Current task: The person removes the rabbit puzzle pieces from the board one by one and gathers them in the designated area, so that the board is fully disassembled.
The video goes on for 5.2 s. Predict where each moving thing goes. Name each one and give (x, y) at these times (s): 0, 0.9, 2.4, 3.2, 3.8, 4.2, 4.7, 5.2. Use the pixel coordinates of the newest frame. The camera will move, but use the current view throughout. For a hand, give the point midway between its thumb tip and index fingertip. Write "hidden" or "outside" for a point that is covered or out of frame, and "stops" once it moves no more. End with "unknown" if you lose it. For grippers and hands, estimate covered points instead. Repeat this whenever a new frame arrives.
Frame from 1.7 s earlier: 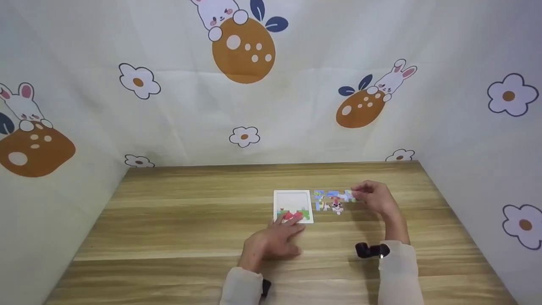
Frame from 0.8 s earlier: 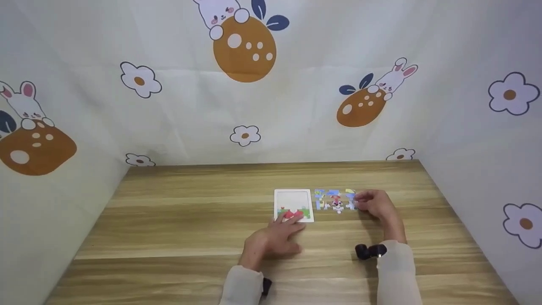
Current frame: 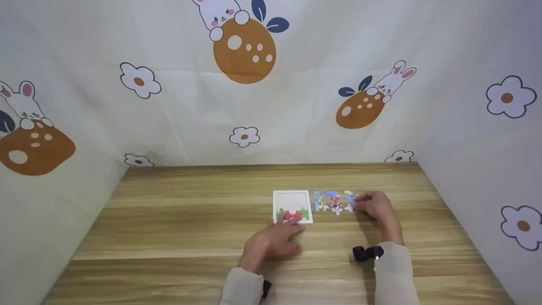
green corner puzzle piece: (280, 213) (280, 213) (280, 214) (280, 214) (296, 206) (311, 213) (321, 220) (323, 221)
right hand: (352, 207) (308, 197) (282, 212) (279, 208) (295, 199) (310, 206) (319, 216) (323, 223)

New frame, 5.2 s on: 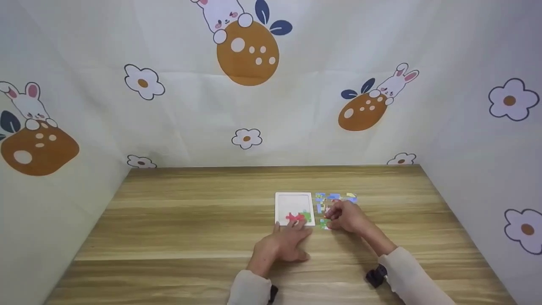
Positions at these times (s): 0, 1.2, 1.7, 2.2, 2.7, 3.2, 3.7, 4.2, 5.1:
right hand: (325, 225) (300, 209) (294, 212) (295, 217) (295, 217) (295, 218) stops

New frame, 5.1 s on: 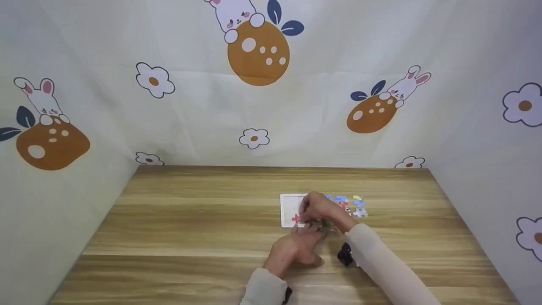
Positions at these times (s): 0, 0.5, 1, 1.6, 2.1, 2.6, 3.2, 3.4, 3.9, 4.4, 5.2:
red puzzle piece: (300, 219) (300, 219) (300, 217) (329, 215) (345, 226) stops
right hand: (297, 220) (297, 219) (300, 215) (329, 213) (346, 224) (345, 224) (332, 219) (324, 215) (312, 212) (309, 219) (310, 220)

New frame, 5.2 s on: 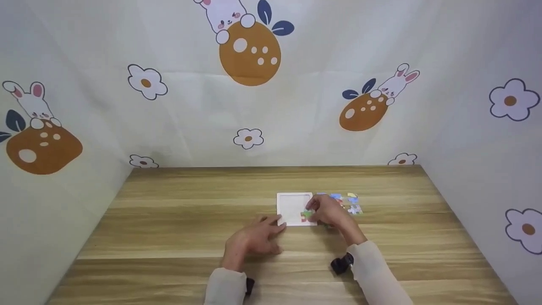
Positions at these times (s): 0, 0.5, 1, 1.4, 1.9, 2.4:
green corner puzzle piece with red patch: (307, 215) (309, 213) (338, 210) (358, 219) stops
right hand: (305, 218) (308, 210) (332, 205) (354, 214) (358, 222) (358, 222)

